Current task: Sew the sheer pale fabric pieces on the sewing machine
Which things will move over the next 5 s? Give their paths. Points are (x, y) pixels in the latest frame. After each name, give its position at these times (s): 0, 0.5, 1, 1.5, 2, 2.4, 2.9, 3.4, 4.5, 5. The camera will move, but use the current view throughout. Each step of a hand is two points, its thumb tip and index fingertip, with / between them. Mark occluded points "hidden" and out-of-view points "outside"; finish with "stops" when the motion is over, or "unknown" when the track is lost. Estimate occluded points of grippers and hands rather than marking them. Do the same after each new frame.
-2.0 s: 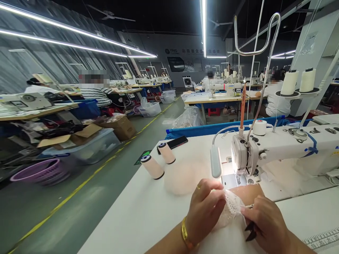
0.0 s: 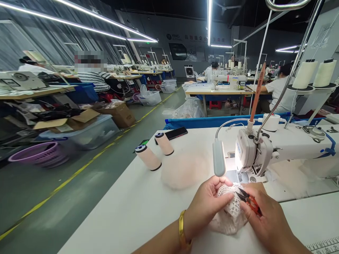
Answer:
white lace fabric piece: (230, 210) (230, 210) (230, 211) (235, 222) (237, 214) (241, 210) (240, 211) (240, 212) (239, 115) (239, 86)
red thread snips: (249, 200) (249, 200) (254, 201) (255, 197) (253, 197) (256, 194) (249, 200) (249, 200) hidden hidden
left hand: (238, 195)/(231, 186) (238, 196)/(231, 187) (234, 195)/(232, 194) (246, 212)/(245, 213) (234, 188)/(237, 185) (239, 193)/(236, 188) (238, 191)/(236, 186) (239, 197)/(237, 186) unknown
right hand: (244, 203)/(240, 194) (244, 202)/(240, 194) (243, 201)/(242, 188) (244, 194)/(245, 205) (243, 195)/(242, 199) (247, 192)/(248, 193) (246, 200)/(241, 191) (245, 202)/(241, 192) unknown

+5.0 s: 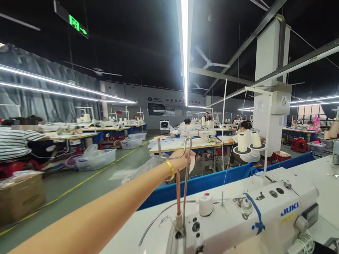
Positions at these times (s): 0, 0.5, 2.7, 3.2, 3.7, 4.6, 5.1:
white lace fabric piece: (192, 162) (203, 173) hidden hidden hidden hidden hidden
left hand: (200, 158)/(196, 156) (209, 158)/(207, 156) outside outside unknown
right hand: (227, 240)/(224, 230) (247, 188)/(243, 191) outside unknown

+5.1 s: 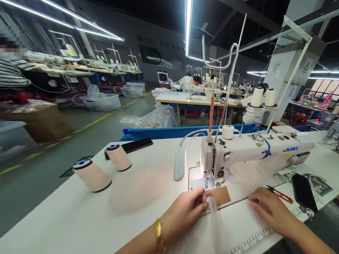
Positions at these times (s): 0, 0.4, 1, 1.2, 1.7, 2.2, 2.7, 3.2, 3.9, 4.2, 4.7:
sheer pale fabric piece: (213, 215) (204, 215) (209, 223) (209, 225) (211, 225) (213, 224) (213, 219) (213, 211) (214, 210) (212, 212) (208, 192)
left hand: (204, 204)/(201, 208) (201, 207)/(199, 202) (205, 202)/(197, 214) (206, 203)/(202, 215) (206, 203)/(199, 205) (207, 203)/(199, 210) (201, 200)/(201, 211) (203, 203)/(205, 204) (203, 204)/(202, 204) (204, 246)/(201, 224) (198, 202)/(203, 196)
right hand: (251, 202)/(248, 205) (206, 210)/(204, 204) (204, 202)/(206, 203) (205, 202)/(208, 207) (206, 200)/(208, 209) (207, 199)/(209, 208) (210, 194)/(210, 199) (215, 192)/(207, 196) (215, 191)/(206, 190) (216, 231)/(208, 208) (213, 189)/(210, 195)

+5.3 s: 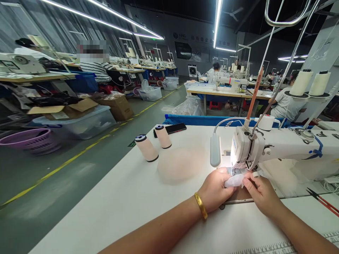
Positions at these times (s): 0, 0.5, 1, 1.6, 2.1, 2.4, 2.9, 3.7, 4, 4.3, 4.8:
sheer pale fabric piece: (235, 181) (237, 196) (238, 191) (235, 180) (236, 179) (236, 180) (236, 181) (235, 188) (234, 184) stops
left hand: (233, 186)/(231, 193) (232, 196)/(233, 205) (233, 191)/(233, 201) (237, 180)/(233, 189) (228, 179)/(236, 183) (231, 180)/(233, 185) (241, 182)/(237, 188) (231, 191)/(233, 199) (231, 187)/(233, 193) (230, 189)/(233, 196) (230, 187)/(232, 192)
right hand: (245, 178)/(244, 188) (243, 195)/(248, 204) (244, 190)/(247, 199) (241, 181)/(238, 185) (245, 180)/(240, 185) (245, 179)/(241, 182) (246, 179)/(242, 185) (243, 193)/(243, 201) (243, 189)/(236, 194) (242, 188)/(239, 196) (243, 185)/(235, 187)

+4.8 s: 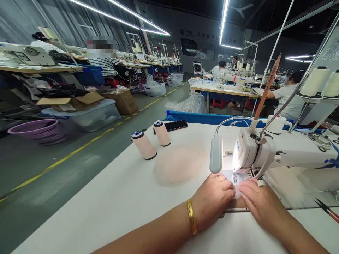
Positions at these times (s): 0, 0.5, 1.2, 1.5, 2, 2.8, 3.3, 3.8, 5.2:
sheer pale fabric piece: (236, 187) (236, 184) (234, 194) (238, 193) (237, 194) (236, 184) (235, 185) (235, 186) (239, 194)
left hand: (231, 193)/(234, 199) (232, 185)/(232, 193) (232, 188)/(224, 196) (225, 192)/(225, 199) (231, 196)/(233, 199) (240, 186)/(235, 185) (234, 187)/(235, 187) (234, 187)/(235, 187) (235, 199)/(237, 204)
right hand: (246, 192)/(237, 194) (246, 189)/(236, 186) (244, 197)/(233, 192) (256, 191)/(250, 196) (245, 202)/(246, 207) (246, 184)/(242, 192) (247, 185)/(241, 191) (245, 187)/(239, 194) (241, 207)/(247, 210)

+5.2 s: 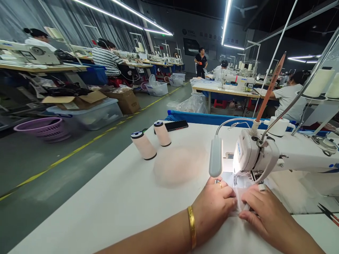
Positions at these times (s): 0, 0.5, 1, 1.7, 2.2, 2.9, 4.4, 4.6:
sheer pale fabric piece: (239, 198) (238, 197) (238, 197) (239, 190) (240, 187) (236, 191) (233, 182) (231, 188)
left hand: (235, 202)/(237, 208) (233, 198)/(236, 202) (232, 193)/(233, 198) (235, 202)/(238, 193) (234, 195)/(236, 202) (234, 204)/(236, 214) (228, 191)/(226, 186) (226, 183)/(225, 192)
right hand: (241, 211)/(248, 214) (242, 206)/(240, 204) (242, 207)/(240, 196) (244, 193)/(243, 200) (246, 197)/(246, 210) (244, 202)/(240, 208) (248, 192)/(237, 188) (242, 199)/(231, 199)

